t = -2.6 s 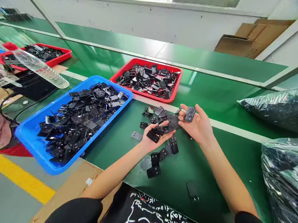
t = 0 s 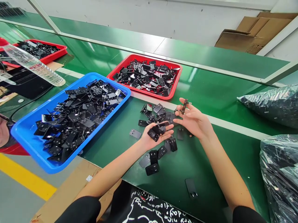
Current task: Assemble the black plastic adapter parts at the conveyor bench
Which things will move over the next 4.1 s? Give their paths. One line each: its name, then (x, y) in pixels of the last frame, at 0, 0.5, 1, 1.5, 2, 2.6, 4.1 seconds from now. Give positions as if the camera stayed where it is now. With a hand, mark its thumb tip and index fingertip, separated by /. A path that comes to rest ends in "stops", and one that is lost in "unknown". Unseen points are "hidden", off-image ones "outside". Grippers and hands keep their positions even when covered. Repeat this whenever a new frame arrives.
small bunch of black adapter plates: (185, 107) (185, 116) (173, 130) (192, 112) (174, 123) (173, 130) (171, 129)
left hand: (158, 125)/(168, 122) (158, 125)/(166, 122) (163, 129)/(169, 122) (162, 131)/(171, 125) (162, 130)/(169, 127) (162, 129)/(167, 129) (161, 128)/(164, 128)
right hand: (186, 114)/(181, 102) (179, 117)/(181, 118) (175, 132)/(174, 130) (198, 105)/(192, 104) (169, 128)/(169, 124) (166, 133)/(168, 132) (165, 132)/(165, 132)

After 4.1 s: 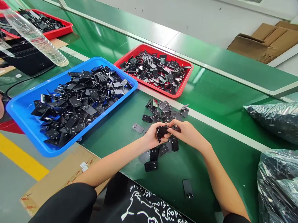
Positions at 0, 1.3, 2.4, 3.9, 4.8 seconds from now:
handful of black plastic adapter plates: (162, 131) (161, 134) (161, 133) (159, 131) (157, 136)
small bunch of black adapter plates: (176, 128) (178, 127) (175, 127) (183, 130) (181, 134)
left hand: (166, 126)/(169, 126) (167, 130)/(172, 125) (168, 123)/(173, 135) (164, 121)/(172, 122) (163, 130)/(171, 129)
right hand: (170, 130)/(169, 130) (174, 132)/(174, 129) (174, 123)/(181, 130) (176, 129)/(175, 129) (176, 136)/(173, 131)

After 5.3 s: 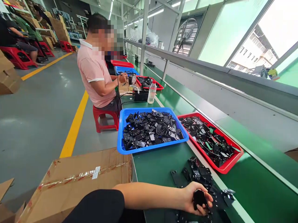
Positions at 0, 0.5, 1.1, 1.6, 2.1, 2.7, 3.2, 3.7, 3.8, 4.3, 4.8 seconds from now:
handful of black plastic adapter plates: (199, 198) (196, 188) (204, 194) (204, 193) (204, 191) (202, 194) (200, 195) (203, 198) (207, 197) (213, 195) (215, 193)
small bunch of black adapter plates: hidden hidden (234, 213) (230, 216) (239, 219) (214, 205) (218, 205) (223, 208) (229, 208) (230, 213) (231, 210)
left hand: (204, 192)/(210, 199) (200, 179)/(204, 184) (209, 186)/(218, 194) (211, 181)/(227, 195) (211, 179)/(228, 197) (211, 183)/(224, 194) (211, 184)/(224, 195) (212, 181)/(225, 190) (211, 178)/(224, 187) (221, 185)/(230, 190) (223, 189)/(226, 190)

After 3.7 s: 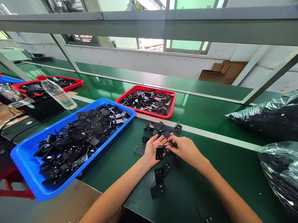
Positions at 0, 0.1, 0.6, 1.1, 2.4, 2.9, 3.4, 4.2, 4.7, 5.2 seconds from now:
handful of black plastic adapter plates: (160, 152) (162, 149) (166, 143) (166, 141) (173, 138) (174, 137) (173, 140) (177, 131) (174, 133) (176, 134)
left hand: (160, 136)/(169, 133) (158, 135)/(168, 132) (167, 132)/(172, 130) (169, 133)/(171, 132) (172, 142)/(173, 132) (172, 141)/(173, 134) (171, 138)/(175, 133) (184, 132)/(182, 135) (178, 134)/(182, 133) (179, 133)/(184, 133)
right hand: (167, 148)/(167, 144) (169, 145)/(169, 140) (171, 146)/(170, 139) (171, 145)/(170, 140) (178, 136)/(175, 132) (180, 134)/(177, 131) (178, 134)/(176, 133) (181, 128)/(180, 127) (180, 132)/(180, 132) (185, 130)/(187, 132)

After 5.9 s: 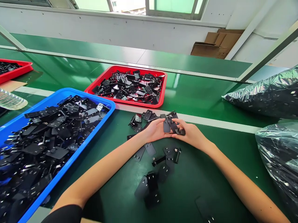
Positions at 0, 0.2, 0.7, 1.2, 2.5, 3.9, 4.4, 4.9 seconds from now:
handful of black plastic adapter plates: (169, 127) (169, 128) (170, 128) (171, 128) (166, 135) (170, 124) (166, 124) (168, 128)
left hand: (166, 120)/(176, 123) (168, 121)/(177, 123) (167, 120)/(176, 124) (167, 120)/(178, 124) (173, 132)/(171, 139) (167, 134)/(171, 126) (163, 134)/(169, 110) (163, 133)/(171, 132)
right hand: (174, 135)/(172, 120) (174, 135)/(172, 120) (172, 134)/(175, 121) (181, 124)/(181, 121) unknown

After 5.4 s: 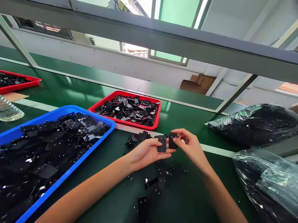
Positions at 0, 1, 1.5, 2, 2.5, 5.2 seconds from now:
handful of black plastic adapter plates: (166, 142) (165, 144) (165, 144) (166, 144) (161, 139) (160, 139)
left hand: (163, 144)/(172, 140) (164, 147)/(171, 139) (159, 130)/(177, 140) (159, 133)/(176, 138) (157, 130)/(167, 131) (163, 137)/(167, 129)
right hand: (174, 139)/(171, 134) (171, 141)/(168, 134) (183, 139)/(178, 133) (172, 157)/(169, 134) (169, 148)/(168, 130) (151, 149)/(157, 129)

